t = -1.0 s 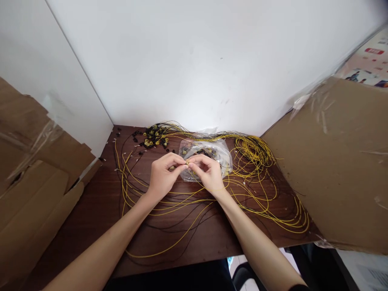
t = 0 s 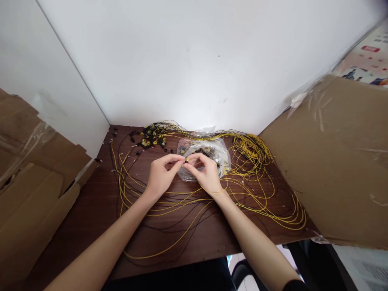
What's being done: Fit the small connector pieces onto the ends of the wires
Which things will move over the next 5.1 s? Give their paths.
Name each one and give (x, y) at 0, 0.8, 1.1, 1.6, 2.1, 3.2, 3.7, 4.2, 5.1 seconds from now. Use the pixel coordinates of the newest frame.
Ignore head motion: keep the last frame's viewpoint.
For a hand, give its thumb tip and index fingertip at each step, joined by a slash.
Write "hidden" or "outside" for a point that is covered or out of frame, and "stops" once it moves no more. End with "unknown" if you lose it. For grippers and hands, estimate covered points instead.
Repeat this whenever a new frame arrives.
left hand: (183, 162)/(185, 160) (182, 161)/(185, 160) (180, 158)/(183, 157) (182, 159)/(183, 156) (189, 167)/(188, 159) (183, 163)/(185, 157) stops

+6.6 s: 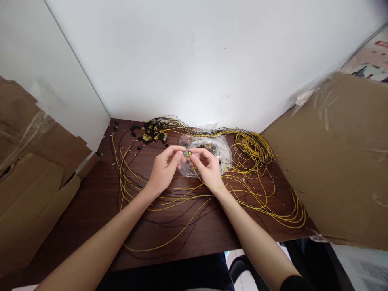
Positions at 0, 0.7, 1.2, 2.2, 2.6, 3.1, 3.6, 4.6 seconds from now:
yellow wire: (229, 189) (229, 189) (228, 188) (231, 180) (230, 182) stops
small black connector piece: (189, 153) (188, 154) (187, 155) (177, 150) (177, 150) (186, 156) stops
left hand: (183, 153)/(187, 151) (186, 155)/(189, 153) (184, 153)/(189, 152) (177, 148)/(176, 147) (178, 147)/(178, 150) (188, 159)/(188, 155) stops
right hand: (191, 156)/(189, 152) (190, 158)/(192, 149) (189, 158)/(190, 153) (199, 155)/(196, 152) (190, 164)/(187, 159) (190, 164)/(190, 164) (190, 159)/(186, 158) (191, 159)/(188, 158)

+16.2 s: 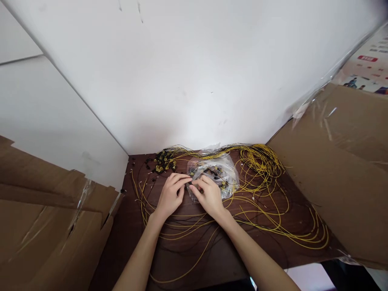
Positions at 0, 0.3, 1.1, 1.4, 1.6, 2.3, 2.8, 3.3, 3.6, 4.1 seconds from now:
yellow wire: (235, 198) (236, 199) (255, 173) (236, 156) (214, 160) hidden hidden hidden hidden hidden
small black connector piece: (191, 182) (190, 182) (135, 166) (145, 166) (154, 169) hidden hidden hidden hidden hidden
left hand: (186, 185)/(194, 180) (187, 184)/(190, 180) (138, 167)/(136, 164) (145, 167)/(143, 164) (154, 168)/(152, 165) (144, 175)/(148, 169) (140, 178)/(145, 172) (147, 179)/(149, 173) (146, 177)/(149, 170) (154, 174)/(155, 171)

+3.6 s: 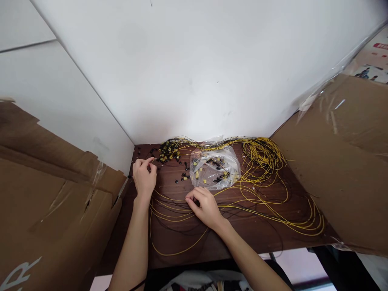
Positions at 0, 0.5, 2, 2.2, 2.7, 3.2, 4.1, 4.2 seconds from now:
black wire: hidden hidden hidden hidden (236, 206) (236, 204) (209, 203) (210, 203)
left hand: (151, 164)/(154, 158) (159, 162)/(160, 159) (154, 166)/(155, 162) (154, 165)/(156, 165) (159, 162)/(161, 162) (178, 169)/(182, 166) (181, 179)/(184, 181) (181, 180)/(182, 182)
right hand: (188, 198)/(188, 202) (190, 198)/(188, 202) (189, 199)/(187, 202) (189, 199)/(187, 203) (197, 172)/(194, 172) (195, 176)/(194, 166) (230, 158)/(229, 157) (240, 156)/(240, 156)

